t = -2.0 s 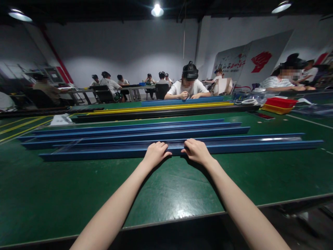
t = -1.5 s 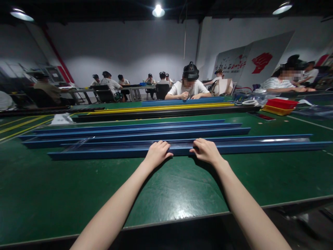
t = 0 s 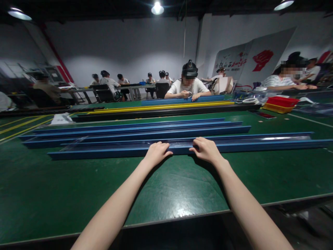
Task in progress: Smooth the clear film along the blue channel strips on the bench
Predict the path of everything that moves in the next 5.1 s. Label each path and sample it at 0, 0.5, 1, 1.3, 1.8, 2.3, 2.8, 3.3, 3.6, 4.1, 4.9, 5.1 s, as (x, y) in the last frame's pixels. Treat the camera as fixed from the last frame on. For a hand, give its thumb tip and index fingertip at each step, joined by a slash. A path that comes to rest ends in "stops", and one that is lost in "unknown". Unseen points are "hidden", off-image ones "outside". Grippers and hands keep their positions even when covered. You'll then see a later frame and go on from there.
long blue channel strip lined with clear film: (187, 147) (187, 147) (187, 147) (186, 147) (186, 147) (195, 147) (201, 146) (200, 146) (201, 146) (212, 146) stops
right hand: (191, 148)/(195, 149) (191, 148)/(195, 149) (191, 148)/(195, 149) (188, 148)/(191, 147) (179, 148)/(182, 149) (189, 147)/(191, 149) (194, 148)/(196, 148) (180, 149)/(184, 149) (182, 149)/(186, 149) (191, 148)/(195, 149) stops

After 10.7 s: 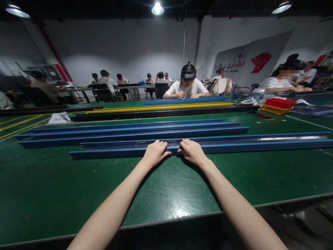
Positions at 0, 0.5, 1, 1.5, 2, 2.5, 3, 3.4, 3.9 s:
long blue channel strip lined with clear film: (211, 147) (213, 146) (223, 146) (225, 146) (224, 145) (231, 145) (235, 145) stops
right hand: (179, 149)/(182, 150) (181, 149)/(184, 150) (191, 148)/(193, 149) (188, 149)/(190, 148) (180, 149)/(184, 148) (188, 147)/(192, 148) (191, 147)/(194, 148) (188, 149)/(190, 148) (185, 151)/(186, 147)

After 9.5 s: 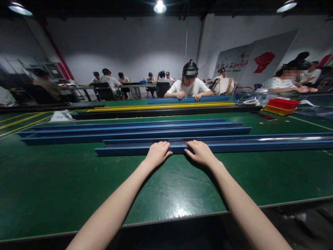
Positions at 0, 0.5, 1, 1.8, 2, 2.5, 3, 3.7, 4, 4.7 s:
long blue channel strip lined with clear film: (237, 144) (237, 145) (238, 145) (247, 144) (250, 144) (251, 144) (250, 145) (255, 146) (255, 146) (250, 145)
left hand: (171, 153)/(169, 147) (171, 153)/(169, 148) (171, 153)/(170, 147) (171, 151)/(167, 147) (172, 151)/(165, 149) (173, 151)/(165, 149) (174, 152)/(167, 150) (173, 151)/(167, 152) (173, 151)/(169, 153) (171, 153)/(168, 155)
right hand: (186, 150)/(186, 148) (185, 150)/(185, 147) (183, 148)/(186, 149) (192, 147)/(195, 150) (195, 147)/(198, 150) (191, 148)/(195, 149) (186, 149)/(190, 150) (194, 149)/(197, 150) (188, 152)/(190, 150) (186, 151)/(188, 151)

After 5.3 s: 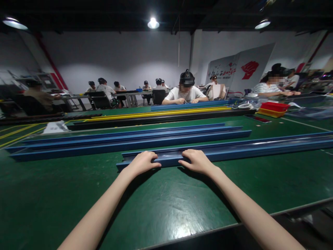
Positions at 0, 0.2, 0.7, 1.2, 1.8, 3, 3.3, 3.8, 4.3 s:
long blue channel strip lined with clear film: (249, 149) (249, 150) (249, 149) (250, 150) (250, 150) (245, 151) (246, 150) (253, 149) (257, 148)
left hand: (160, 165)/(157, 164) (156, 165)/(154, 163) (151, 166)/(151, 162) (150, 165)/(149, 164) (139, 166)/(133, 166) (132, 169)/(125, 169) (142, 168)/(136, 168) (166, 164)/(160, 164) (198, 160)/(193, 159)
right hand: (180, 161)/(184, 160) (177, 160)/(182, 161) (175, 160)/(183, 162) (164, 161)/(170, 162) (167, 162)/(170, 161) (167, 164)/(168, 162) (167, 163)/(169, 161) (178, 160)/(181, 160) (213, 155)/(210, 156)

